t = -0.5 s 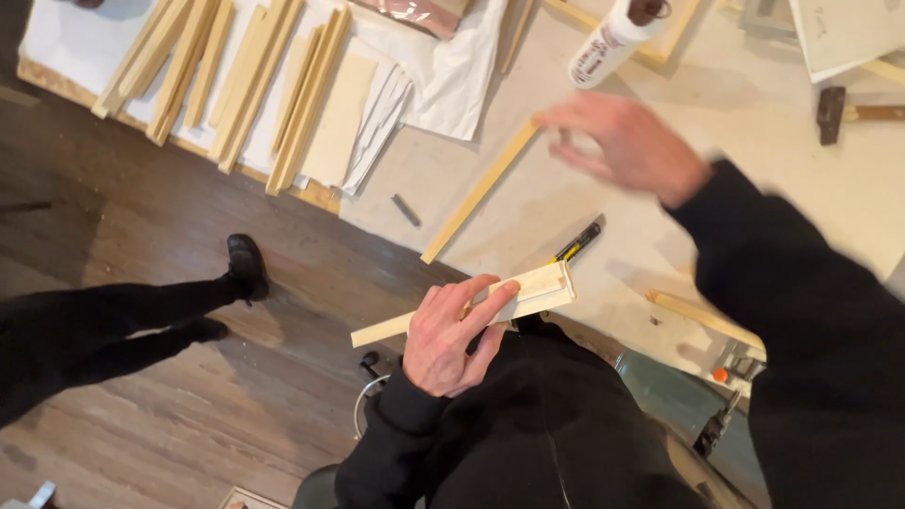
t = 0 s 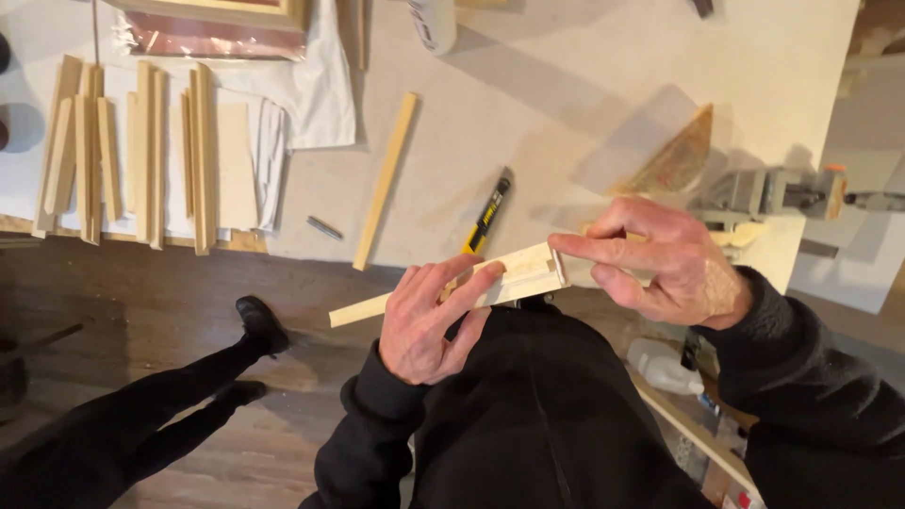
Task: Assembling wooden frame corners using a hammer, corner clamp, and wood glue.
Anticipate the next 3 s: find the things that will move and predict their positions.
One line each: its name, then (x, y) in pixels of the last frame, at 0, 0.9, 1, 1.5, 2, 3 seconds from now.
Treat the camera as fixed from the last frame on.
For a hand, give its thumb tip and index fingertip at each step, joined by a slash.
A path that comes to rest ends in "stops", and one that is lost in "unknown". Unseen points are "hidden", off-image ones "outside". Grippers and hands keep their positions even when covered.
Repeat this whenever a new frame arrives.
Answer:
bunch of pale wooden frame strips: (505, 279) (587, 318) (588, 320) (588, 320) (595, 300) (587, 308)
left hand: (481, 314)/(494, 263) (549, 350)/(580, 303) (549, 352)/(580, 305) (548, 350)/(581, 304) (555, 336)/(591, 291) (569, 333)/(590, 293)
right hand: (594, 266)/(561, 242) (685, 296)/(656, 278) (685, 301)/(658, 287) (699, 335)/(670, 324) (676, 338)/(650, 309) (566, 322)/(563, 293)

